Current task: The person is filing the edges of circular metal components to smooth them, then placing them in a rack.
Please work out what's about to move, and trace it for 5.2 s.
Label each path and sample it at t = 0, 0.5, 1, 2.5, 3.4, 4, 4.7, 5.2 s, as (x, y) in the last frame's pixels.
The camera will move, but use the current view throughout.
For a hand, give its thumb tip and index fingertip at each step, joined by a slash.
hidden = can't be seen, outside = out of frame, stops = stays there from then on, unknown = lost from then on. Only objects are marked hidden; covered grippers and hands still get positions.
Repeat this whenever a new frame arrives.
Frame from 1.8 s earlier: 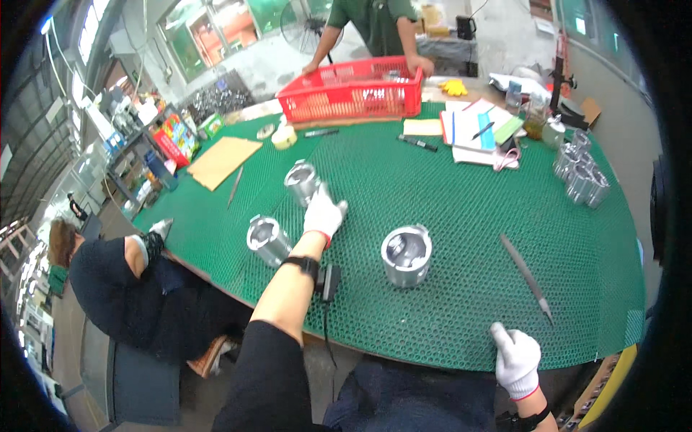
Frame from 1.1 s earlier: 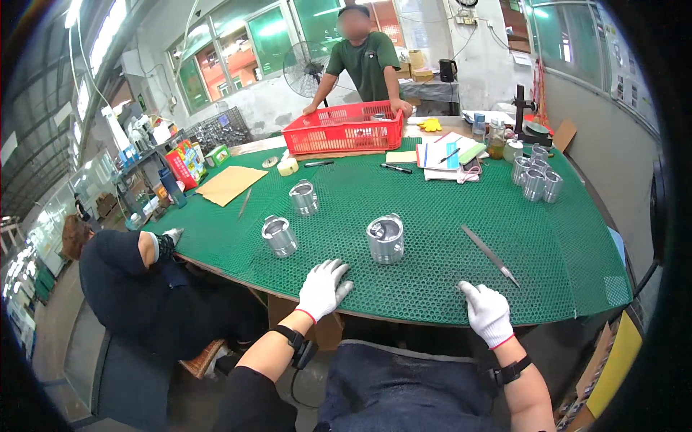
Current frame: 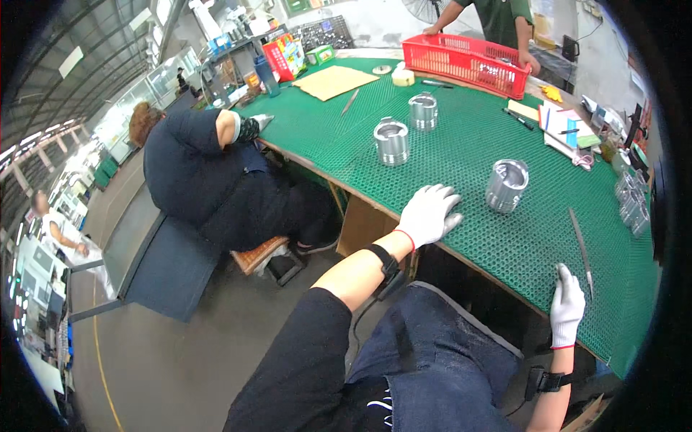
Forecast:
silver metal piston: (506, 186) (506, 186) (506, 186) (506, 186) (515, 185) (530, 259) (518, 277) (532, 253)
small metal deburring scraper: hidden hidden hidden hidden hidden (551, 260) (545, 311) (555, 304)
left hand: (459, 218)/(457, 197) (460, 222)/(458, 201) (449, 229)/(449, 204) (441, 222)/(444, 204) (507, 205)/(514, 187) (541, 237)/(539, 235) (510, 303)/(522, 281) (525, 273)/(533, 261)
right hand: (562, 281)/(563, 265) (562, 289)/(564, 270) (568, 317)/(571, 296) (568, 304)/(570, 288) (566, 310)/(571, 288) (561, 283)/(557, 263) (550, 315)/(535, 314) (570, 287)/(570, 264)

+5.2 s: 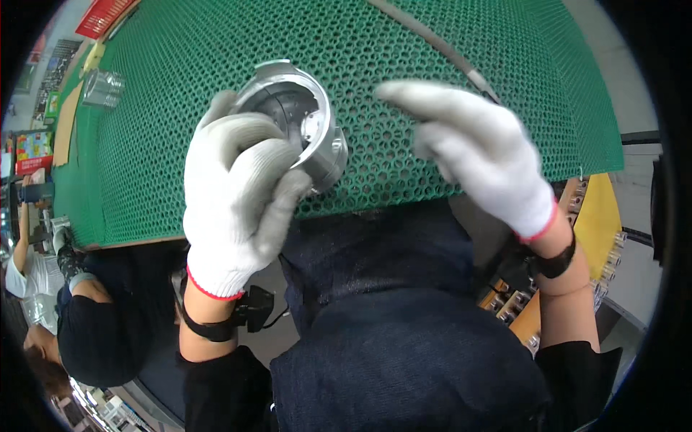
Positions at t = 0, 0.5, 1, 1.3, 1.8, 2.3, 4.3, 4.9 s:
silver metal piston: (292, 127) (310, 147) (322, 157) (322, 157) (322, 157) (322, 157) (325, 132) (121, 161)
small metal deburring scraper: (417, 150) (429, 124) (470, 116) (478, 109) (490, 104) (472, 63) (466, 56) (466, 56)
left hand: (300, 181)/(292, 156) (336, 204)/(272, 113) (276, 94)/(344, 31) (242, 114)/(282, 64) (298, 240)/(337, 176) (328, 282)/(275, 172) (309, 183)/(288, 148) (227, 185)/(205, 162)
right hand: (427, 127)/(393, 85) (445, 136)/(418, 125) (476, 126)/(446, 109) (486, 122)/(455, 104) (497, 109)/(461, 100) (473, 78)/(471, 47) unknown

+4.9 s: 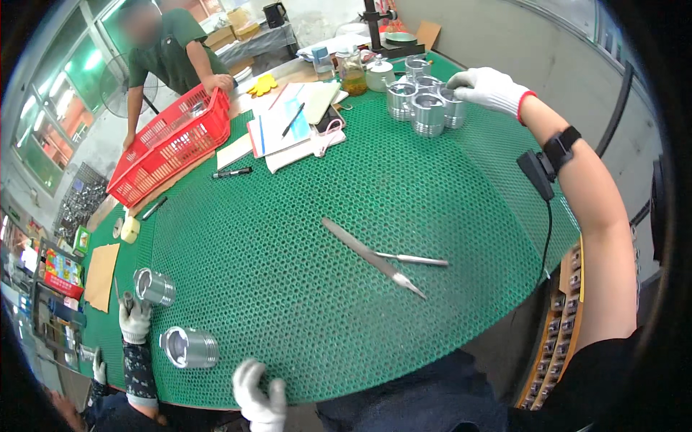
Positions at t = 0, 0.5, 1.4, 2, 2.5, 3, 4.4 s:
silver metal piston: (428, 114) (443, 124) (425, 192) (294, 337) (274, 347) (274, 347) (313, 402)
silver metal piston: (401, 100) (412, 104) (371, 177) (242, 347) (227, 354) stops
silver metal piston: (453, 108) (466, 115) (444, 155) (296, 265) (296, 291) stops
silver metal piston: (428, 86) (432, 86) (396, 131) (244, 290) (237, 294) stops
small metal deburring scraper: (414, 259) (414, 259) (414, 259) hidden hidden (395, 254) (385, 362)
left hand: (275, 377)/(258, 364) (291, 380)/(283, 370) (285, 369)/(267, 344) (249, 380)/(229, 366) (273, 386)/(257, 373) (275, 388)/(260, 372) (307, 391)/(300, 380)
right hand: (460, 94)/(454, 85) (438, 112)/(422, 92) (424, 169)/(407, 157) (288, 316)/(265, 322) (413, 287)/(394, 273) (414, 273)/(396, 265) (400, 363)/(371, 352)

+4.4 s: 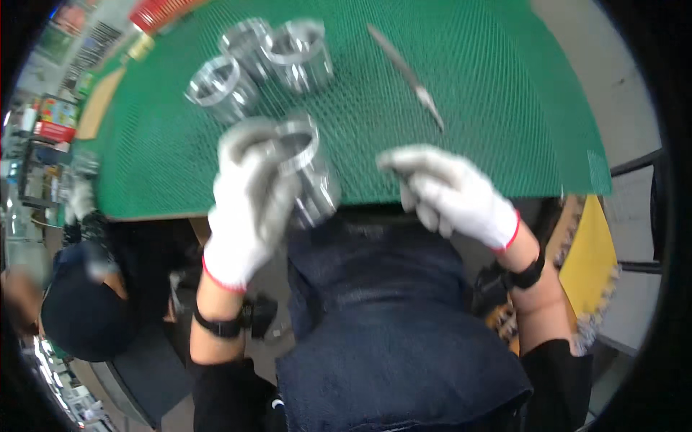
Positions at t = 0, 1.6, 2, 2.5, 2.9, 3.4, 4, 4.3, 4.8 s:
silver metal piston: (303, 173) (345, 164) (348, 168) (344, 162) (344, 162) (250, 171) (157, 143) stops
silver metal piston: (223, 90) (223, 90) (223, 90) (223, 90) (223, 90) (223, 90) (241, 103) (330, 164) (348, 197)
small metal deburring scraper: (400, 173) hidden (438, 163) (443, 160) (456, 119) (445, 165) hidden hidden hidden
left hand: (296, 174)/(293, 154) (351, 208)/(353, 186) (326, 188)/(345, 163) (296, 138)/(338, 107) (325, 277)/(326, 194) (260, 212)/(244, 196) (252, 120)/(247, 107) (313, 142)/(312, 137) (349, 246)/(355, 226)
right hand: (416, 185)/(385, 160) (415, 185)/(397, 174) (444, 169)/(424, 163) (448, 170)/(429, 159) (463, 133)/(455, 107) (449, 182)/(443, 154) (487, 296)/(460, 280) (429, 171)/(398, 144) (413, 224)/(386, 207)

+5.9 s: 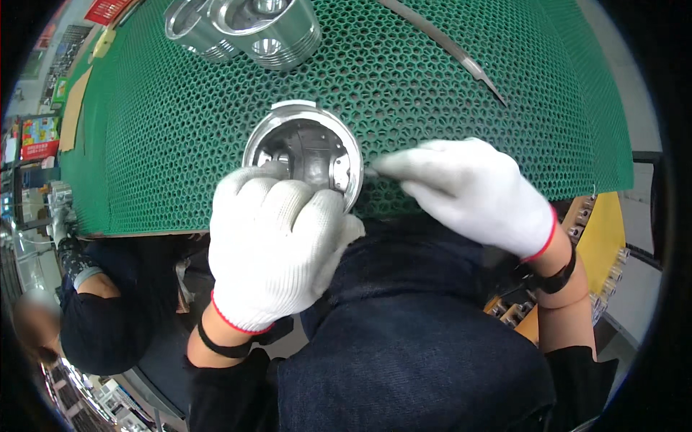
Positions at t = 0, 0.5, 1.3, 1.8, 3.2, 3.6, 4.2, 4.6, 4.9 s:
silver metal piston: (304, 162) (329, 199) (329, 199) (329, 199) (327, 143) (326, 167) (339, 155) stops
long flat metal file: (450, 45) (450, 45) (450, 45) (449, 38) (460, 91) (423, 183) (448, 177) (355, 205) (367, 200)
small metal deburring scraper: (375, 173) (473, 137) (488, 74) hidden hidden hidden hidden hidden hidden
left hand: (346, 231)/(330, 200) (287, 171)/(312, 127) (267, 263)/(262, 183) (250, 196)/(267, 153) (279, 201)/(296, 140) (370, 229)/(260, 124) (358, 221)/(332, 185) (346, 214)/(325, 188) (353, 208)/(335, 183)
right hand: (414, 180)/(388, 163) (484, 150)/(461, 126) (503, 85)/(483, 54) (470, 67)/(457, 8) (519, 210)/(505, 124) (510, 245)/(476, 216) (492, 235)/(468, 182) (421, 237)/(382, 191) (427, 239)/(387, 200)

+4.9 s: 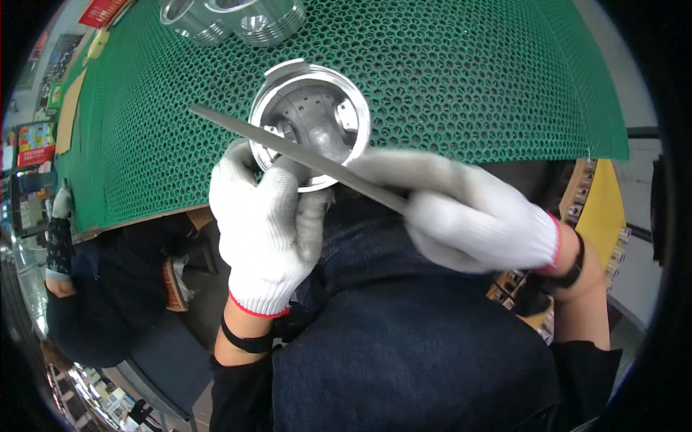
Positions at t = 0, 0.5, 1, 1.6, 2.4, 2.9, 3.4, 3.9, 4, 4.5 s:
silver metal piston: (309, 125) (333, 114) (347, 134) (102, 107) (102, 107) (102, 107) (102, 107) (102, 107) (102, 107) hidden
silver metal piston: (259, 17) (259, 17) (259, 17) (259, 17) (259, 17) (284, 105) (298, 119) (299, 96) (295, 122) (317, 108)
long flat metal file: (324, 165) (436, 55) (368, 111) (486, 19) (507, 36) stops
small metal deburring scraper: hidden hidden hidden hidden (497, 114) (477, 116) (453, 120) (423, 125) (418, 128) (397, 141)
left hand: (323, 180)/(300, 154) (316, 179)/(303, 111) (372, 182)/(279, 88) (175, 357)/(236, 281) (186, 72)/(192, 18) (259, 110)/(251, 96) (319, 179)/(321, 157) (373, 223)/(362, 179) (295, 174)/(266, 141) (360, 185)/(350, 151)
right hand: (405, 211)/(360, 167) (507, 160)/(488, 93) (498, 157)/(445, 125) (494, 100)/(478, 51) (488, 116)/(484, 73) (472, 138)/(446, 103) (409, 148)/(385, 123) (441, 132)/(408, 120) (499, 116)/(453, 92) (425, 147)/(396, 126)

